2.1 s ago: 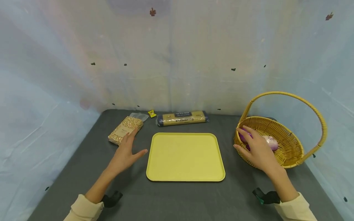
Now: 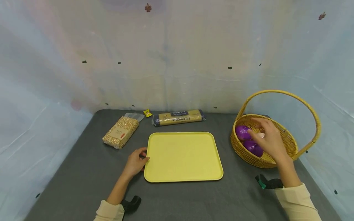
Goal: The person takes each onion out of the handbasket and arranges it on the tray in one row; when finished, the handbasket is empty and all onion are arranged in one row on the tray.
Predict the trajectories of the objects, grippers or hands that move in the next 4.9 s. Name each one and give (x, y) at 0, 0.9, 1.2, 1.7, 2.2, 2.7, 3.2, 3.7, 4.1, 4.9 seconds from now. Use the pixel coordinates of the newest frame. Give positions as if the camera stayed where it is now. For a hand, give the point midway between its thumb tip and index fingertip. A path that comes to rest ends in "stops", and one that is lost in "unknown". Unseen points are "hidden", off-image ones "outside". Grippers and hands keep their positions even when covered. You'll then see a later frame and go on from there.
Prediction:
right hand: (250, 126) (254, 118) (256, 116) (258, 117) (260, 115) (260, 112) (259, 113) (257, 115) (253, 117) (242, 124)

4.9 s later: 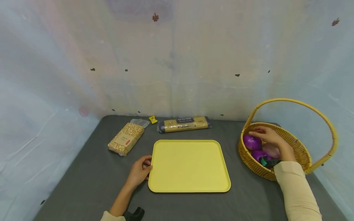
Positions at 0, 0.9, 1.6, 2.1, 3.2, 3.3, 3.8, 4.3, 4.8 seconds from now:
purple onion: (252, 142) (252, 141) (252, 139) (255, 135) (228, 132) (223, 133) (206, 136) (190, 142) (180, 148)
right hand: (251, 132) (247, 140) (249, 138) (252, 133) (224, 131) (220, 131) (201, 135) (184, 142) (175, 147)

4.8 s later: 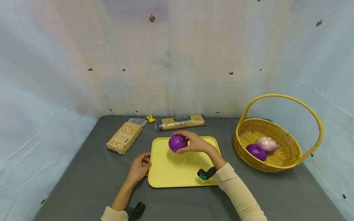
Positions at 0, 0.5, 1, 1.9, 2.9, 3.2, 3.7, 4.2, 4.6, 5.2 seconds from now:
purple onion: (178, 144) (170, 148) (165, 153) (162, 153) stops
right hand: (173, 144) (166, 148) (160, 152) (157, 151) unknown

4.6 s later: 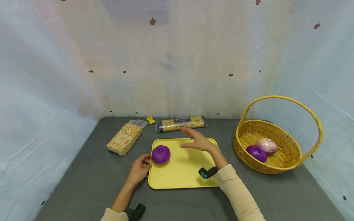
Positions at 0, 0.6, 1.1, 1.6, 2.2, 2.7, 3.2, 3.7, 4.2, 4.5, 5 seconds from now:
right hand: (178, 137) (191, 130) (203, 126) (212, 124) (225, 122) (233, 123) (242, 122) (248, 124) (253, 125) (255, 127) (257, 131)

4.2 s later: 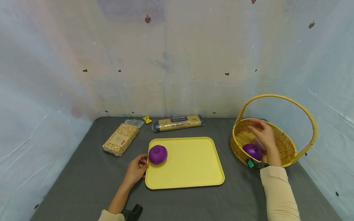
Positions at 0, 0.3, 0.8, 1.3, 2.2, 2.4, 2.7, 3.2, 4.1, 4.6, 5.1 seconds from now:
pale pink onion: (261, 144) (261, 144) (261, 144) (261, 144) (261, 141) (261, 142) (260, 142) (259, 137) (250, 126) (238, 123) (219, 125)
right hand: (249, 124) (252, 125) (253, 130) (254, 133) (254, 137) (254, 138) (255, 138) (254, 133) (243, 122) (231, 120) (212, 123)

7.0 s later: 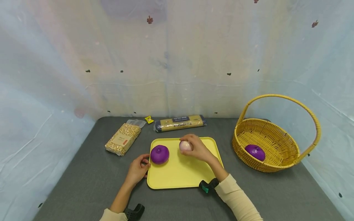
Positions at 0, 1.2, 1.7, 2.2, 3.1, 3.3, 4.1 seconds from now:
pale pink onion: (186, 147) (182, 150) stops
right hand: (178, 147) (175, 150) (175, 150) (175, 150) (190, 135) (196, 131) (218, 123)

